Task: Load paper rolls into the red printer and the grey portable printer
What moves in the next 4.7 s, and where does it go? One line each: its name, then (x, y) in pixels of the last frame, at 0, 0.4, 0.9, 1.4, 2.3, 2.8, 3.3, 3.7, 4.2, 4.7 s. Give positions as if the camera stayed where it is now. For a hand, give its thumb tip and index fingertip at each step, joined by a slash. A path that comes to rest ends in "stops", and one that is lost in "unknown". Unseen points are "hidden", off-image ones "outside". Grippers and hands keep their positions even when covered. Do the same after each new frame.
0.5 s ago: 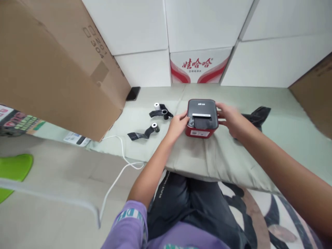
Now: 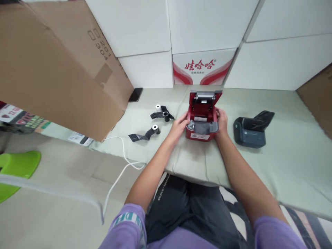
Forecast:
thin black paper roll: (166, 116) (166, 116) (166, 116) (166, 116) (175, 94) (205, 115) (202, 118) (203, 119) hidden hidden
small paper roll with black tail: (201, 120) (203, 119) (162, 110) (151, 120) (153, 121) stops
left hand: (189, 121)/(190, 111) (201, 120)/(205, 120) (162, 114)/(162, 105) (155, 122)/(155, 120) (169, 93)/(167, 92) (204, 110)/(200, 111) (199, 113)/(196, 114) (201, 118)/(201, 119) (206, 115)/(204, 118) (194, 115)/(193, 105)
right hand: (218, 106)/(212, 107) (219, 110)/(215, 110) (218, 111)/(214, 110) (217, 111)/(214, 111) (216, 111)/(214, 110) (215, 111)/(214, 110) (215, 112)/(213, 110) (217, 106)/(213, 101) (221, 105)/(216, 106) (214, 113)/(212, 105)

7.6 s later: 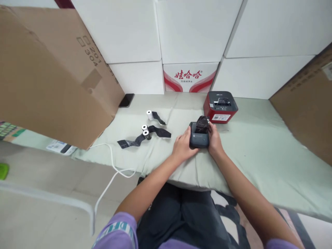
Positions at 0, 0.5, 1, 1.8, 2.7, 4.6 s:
black paper roll with white end: hidden hidden hidden (201, 125) (202, 127) (156, 111)
left hand: (199, 149)/(192, 126) (199, 150)/(192, 127) (200, 150)/(192, 128) (199, 149)/(194, 128) (200, 149)/(194, 128) (194, 142)/(191, 129)
right hand: (215, 123)/(206, 120) (213, 123)/(206, 119) (213, 123)/(206, 121) (212, 121)/(208, 116) (204, 128)/(201, 127) (155, 116)/(155, 111)

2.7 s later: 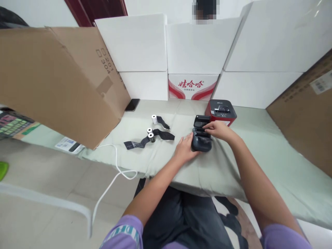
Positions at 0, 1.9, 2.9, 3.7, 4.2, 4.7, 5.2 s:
white paper roll with dark tail: (154, 118) (154, 118) (154, 118) (203, 110) (202, 130) (201, 132) (201, 133)
black paper roll with white end: (203, 131) (161, 115) (162, 127) stops
left hand: (201, 152)/(195, 133) (195, 146)/(193, 134) (195, 144)/(193, 132) (202, 152)/(194, 133) stops
right hand: (205, 133)/(203, 132) (160, 120)/(160, 115) (160, 118)/(158, 119) (200, 116)/(202, 111) (205, 133)/(202, 128) (204, 132)/(201, 128) (209, 125)/(211, 120)

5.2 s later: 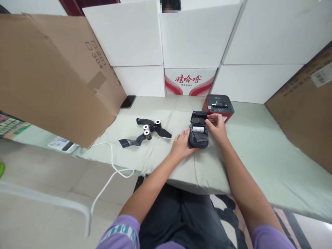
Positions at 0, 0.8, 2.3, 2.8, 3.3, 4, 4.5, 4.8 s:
red printer: (219, 108) (219, 108) (219, 108) (219, 108) (217, 108) (191, 128) stops
grey portable printer: (199, 133) (199, 135) (224, 131) (231, 136) stops
right hand: (206, 120)/(209, 116) (205, 124)/(210, 127) (213, 138)/(224, 132) (247, 127)/(246, 123) (224, 103)/(221, 104) (197, 126)/(195, 123) (205, 115)/(199, 116) (204, 119)/(200, 117)

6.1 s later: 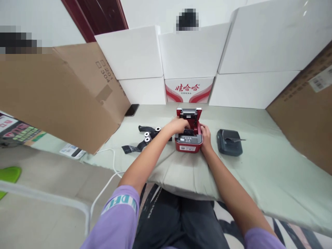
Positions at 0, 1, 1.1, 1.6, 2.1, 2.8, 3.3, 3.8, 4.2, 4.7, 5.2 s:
thin black paper roll: (188, 131) (153, 122) stops
paper roll with long black tail: (148, 140) (148, 140) (148, 140) (146, 139) (155, 127) (176, 124) (180, 123) (188, 129) (188, 134) (189, 134) hidden
left hand: (186, 132)/(190, 131) (156, 124)/(153, 121) (157, 122)/(152, 118) (149, 142)/(147, 140) (150, 125)/(149, 127) (174, 125)/(169, 130) (179, 125)/(174, 127) (186, 129)/(186, 127) (185, 130)/(185, 132) (192, 146)/(194, 144) (180, 130)/(177, 119)
right hand: (201, 126)/(198, 125) (201, 126)/(198, 125) (201, 126)/(198, 125) (201, 126)/(198, 125) (200, 126)/(198, 125) (200, 125)/(198, 125) (200, 126)/(198, 125) (200, 125)/(198, 125) (200, 126)/(198, 125) (203, 120)/(199, 113) (198, 131)/(197, 120)

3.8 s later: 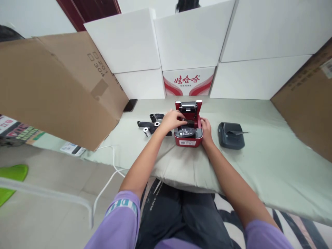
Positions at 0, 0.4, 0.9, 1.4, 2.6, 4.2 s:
red printer: (188, 129) (188, 129) (189, 128) (188, 130) (206, 105) (217, 105)
grey portable printer: (231, 136) (231, 136) (231, 136) (231, 136) (231, 136) (185, 138)
left hand: (186, 122)/(186, 120) (185, 124)/(186, 126) (192, 140)/(194, 138) (180, 124)/(177, 113) (207, 114)/(198, 97) (182, 151)/(176, 131)
right hand: (201, 119)/(199, 119) (201, 119)/(199, 119) (203, 112)/(200, 106) (199, 125)/(197, 113) (212, 97)/(213, 97) (196, 130)/(193, 125)

